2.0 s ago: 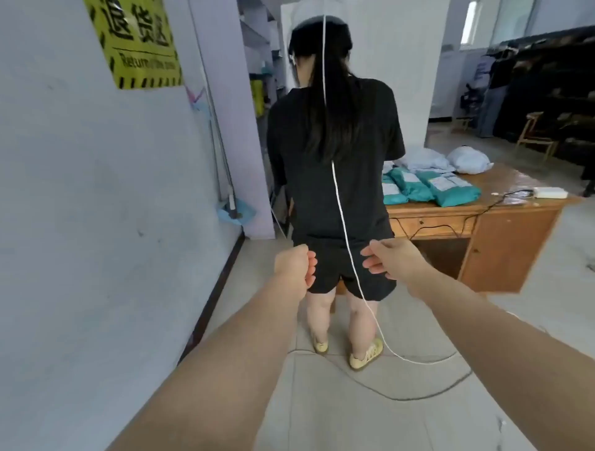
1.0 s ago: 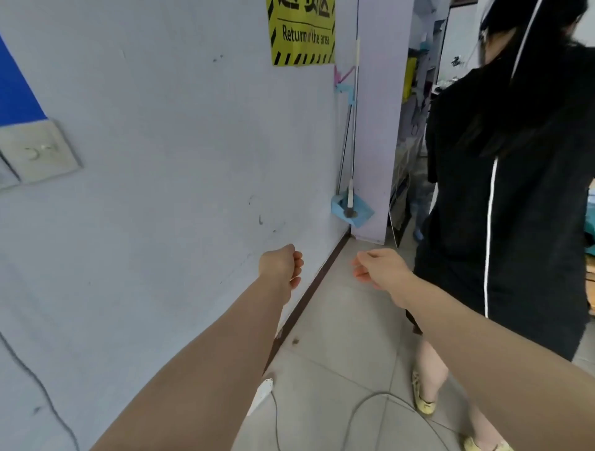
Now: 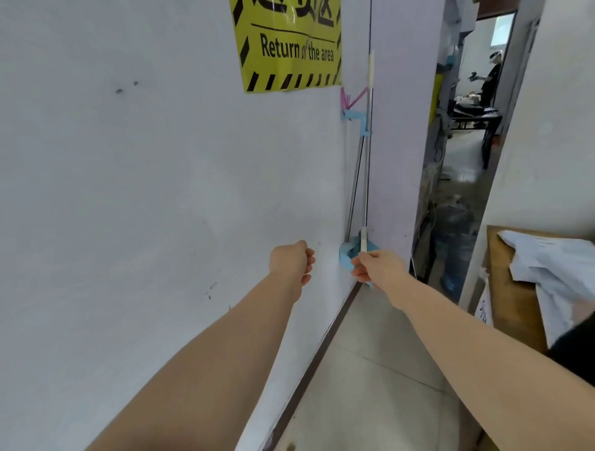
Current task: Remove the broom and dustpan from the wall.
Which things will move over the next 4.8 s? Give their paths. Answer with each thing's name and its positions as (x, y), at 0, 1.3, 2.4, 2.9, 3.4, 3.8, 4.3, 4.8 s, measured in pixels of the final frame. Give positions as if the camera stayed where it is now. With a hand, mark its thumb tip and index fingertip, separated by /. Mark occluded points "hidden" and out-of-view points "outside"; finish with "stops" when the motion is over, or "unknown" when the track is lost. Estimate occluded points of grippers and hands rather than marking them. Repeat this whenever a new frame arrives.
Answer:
white broom with steel handle: (367, 163) (367, 163) (366, 145) (369, 135) (376, 131) (382, 151) (393, 175) (417, 208)
blue long-handled dustpan: (355, 251) (355, 251) (363, 153) (368, 146) (375, 144) (380, 166) (380, 205) (384, 231)
left hand: (302, 248)/(312, 253) (359, 123)/(365, 126) (348, 103)/(344, 105) (347, 97)/(344, 102) (357, 93)/(354, 94) (364, 109)/(364, 110) (371, 132)/(372, 134) (394, 157)/(395, 161)
right hand: (363, 253)/(352, 263) (395, 126)/(387, 132) (359, 119)/(364, 121) (363, 107)/(365, 109) (371, 104)/(374, 107) (377, 123)/(381, 126) (383, 147)/(387, 148) (401, 180)/(409, 178)

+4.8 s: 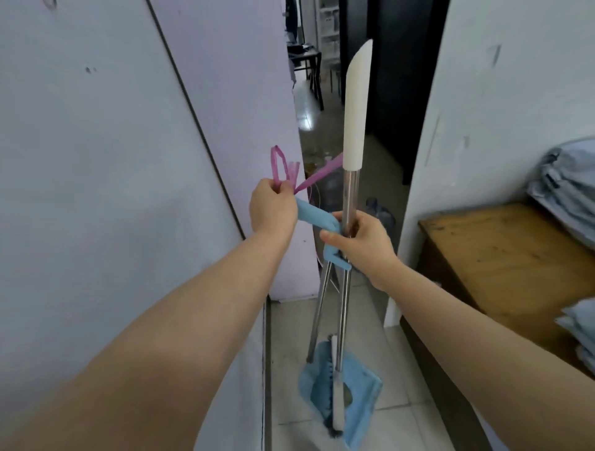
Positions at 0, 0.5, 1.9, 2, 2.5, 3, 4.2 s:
white broom with steel handle: (347, 251) (434, 354) hidden hidden hidden hidden hidden
blue long-handled dustpan: (342, 386) outside outside hidden hidden hidden hidden
left hand: (282, 180)/(285, 185) (355, 259)/(344, 255) unknown
right hand: (320, 232)/(330, 219) (401, 335)/(412, 313) unknown

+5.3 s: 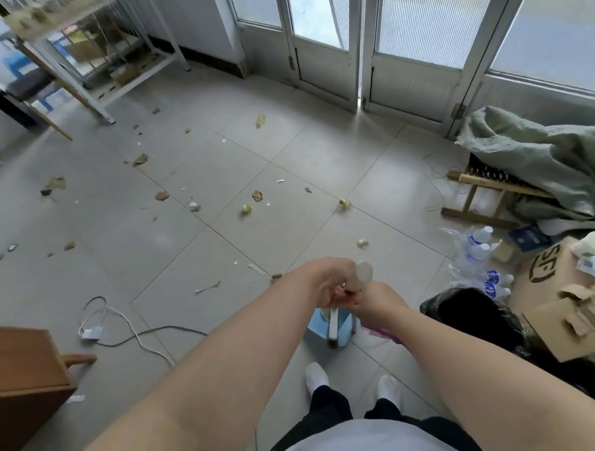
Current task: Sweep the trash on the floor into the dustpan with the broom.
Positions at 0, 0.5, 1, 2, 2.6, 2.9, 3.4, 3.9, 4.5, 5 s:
white broom with steel handle: (348, 298) (291, 288) (252, 301) (253, 246) (342, 210) (383, 210) (322, 189) (258, 186) (272, 217) (228, 213)
blue long-handled dustpan: (331, 325) (352, 310) (338, 326) (314, 272) (375, 254) (388, 249) (345, 222) (311, 211) (328, 231) (290, 220)
crumpled brown tape wad: (276, 277) (276, 277) (276, 277) (276, 277) (276, 277) (276, 277) (276, 277) (276, 277) (276, 277) (262, 236)
left hand: (354, 285)/(356, 290) (287, 284)/(286, 287) (252, 314)/(254, 314) (254, 255)/(257, 248) (343, 234)/(346, 235) (362, 236)/(367, 231) (303, 203)/(308, 203) (237, 200)/(242, 201) (245, 229)/(250, 230) (205, 223)/(210, 226)
right hand: (347, 302)/(355, 307) (380, 292)/(376, 291) (365, 275)/(361, 277) (356, 258)/(361, 257) (408, 247)/(409, 247) (423, 246)/(426, 246) (381, 222)/(381, 222) (344, 204)/(344, 204) (358, 209)/(357, 213) (315, 198)/(314, 200)

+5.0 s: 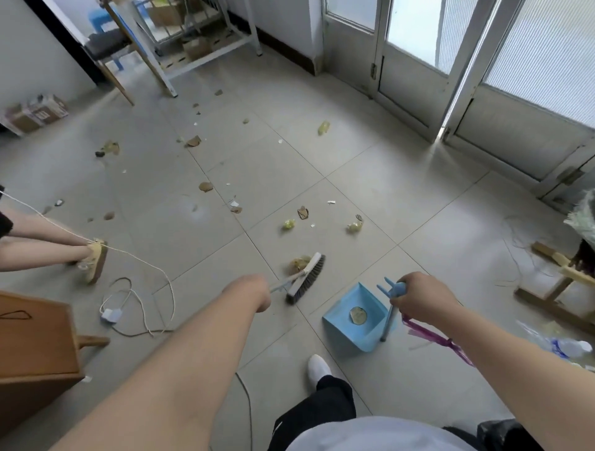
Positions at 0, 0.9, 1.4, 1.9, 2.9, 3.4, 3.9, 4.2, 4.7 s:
white broom with steel handle: (284, 283) (220, 271) (218, 264) (235, 199) (303, 219) (362, 177) (423, 171) (366, 166) (298, 154)
blue long-handled dustpan: (359, 317) (307, 247) (285, 233) (295, 214) (372, 225) (415, 233) (418, 221) (384, 210) (336, 193)
crumpled brown tape wad: (299, 264) (278, 236) stops
crumpled yellowish tape wad: (354, 226) (354, 226) (354, 226) (354, 226) (354, 226) (354, 226) (335, 225) (323, 224) (303, 222)
yellow-green crumpled ball: (288, 224) (288, 224) (288, 224) (288, 224) (288, 224) (288, 224) (288, 224) (288, 224) (295, 164)
thin plastic strip: (231, 302) (231, 302) (231, 302) (252, 228) (269, 216) (269, 216) (269, 216) (269, 216) hidden
left hand: (255, 295)/(259, 292) (215, 314)/(219, 305) (227, 269)/(226, 261) (237, 200)/(235, 194) (289, 218)/(290, 207) (366, 191)/(367, 185) (417, 184)/(418, 184) (359, 176)/(360, 177) (286, 163)/(287, 162)
right hand: (399, 300)/(397, 300) (319, 216)/(320, 219) (312, 204)/(311, 206) (322, 193)/(322, 195) (406, 206)/(403, 208) (453, 212)/(454, 216) (467, 215)/(467, 220) (435, 201)/(433, 205) (385, 178)/(384, 184)

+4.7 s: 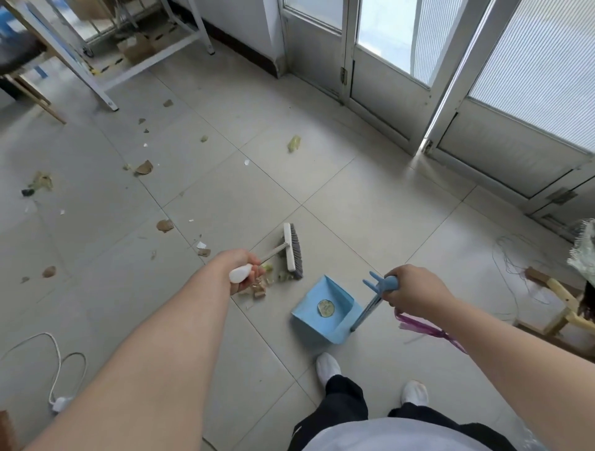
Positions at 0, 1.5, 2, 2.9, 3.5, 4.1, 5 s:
white broom with steel handle: (270, 254) (195, 247) (207, 257) (286, 159) (232, 146) (276, 76) (225, 93)
blue long-handled dustpan: (326, 309) (274, 253) (290, 240) (324, 197) (299, 152) (297, 121) (273, 87)
crumpled yellowish tape wad: (283, 275) (220, 234) (233, 224) stops
yellow-green crumpled ball: (267, 269) (218, 256) hidden hidden hidden hidden hidden
brown and white scrap: hidden (186, 232) (211, 237) stops
left hand: (255, 267)/(256, 268) (183, 265)/(186, 262) (182, 268)/(185, 270) (274, 183)/(277, 176) (213, 158)/(218, 159) (269, 96)/(267, 86) (219, 104)/(223, 109)
right hand: (388, 289)/(388, 296) (317, 240)/(315, 243) (318, 209)/(319, 214) (352, 173)/(356, 177) (328, 138)/(329, 141) (326, 102)/(329, 106) (297, 72)/(297, 77)

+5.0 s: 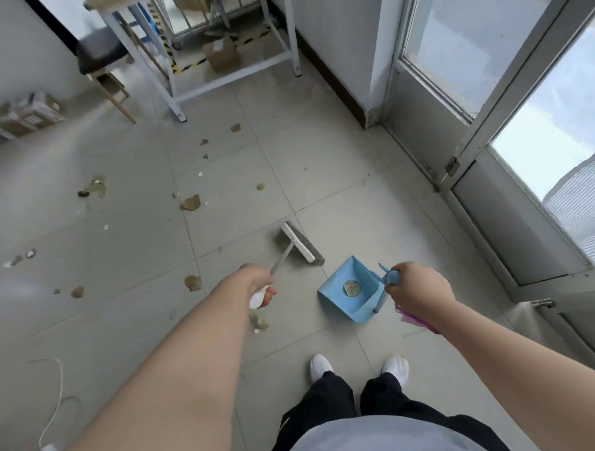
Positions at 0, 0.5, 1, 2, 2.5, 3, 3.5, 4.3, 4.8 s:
white broom with steel handle: (281, 260) (220, 257) (306, 169) (230, 156) (204, 129) (277, 58) (286, 47) (202, 47) (213, 29)
blue long-handled dustpan: (352, 289) (298, 267) (332, 213) (290, 151) (260, 135) (290, 83) (293, 67) (240, 58) (226, 39)
left hand: (268, 282)/(272, 286) (210, 272)/(213, 274) (301, 190)/(303, 187) (223, 175)/(225, 176) (202, 144)/(203, 145) (275, 71)/(275, 75) (282, 60)/(284, 64) (200, 56)/(203, 56) (218, 41)/(219, 41)
right hand: (398, 286)/(395, 287) (341, 255)/(343, 257) (371, 198)/(374, 201) (321, 135)/(321, 139) (291, 113)/(292, 116) (313, 68)/(313, 72) (320, 56)/(320, 61) (259, 39)/(260, 42) (247, 23)/(247, 27)

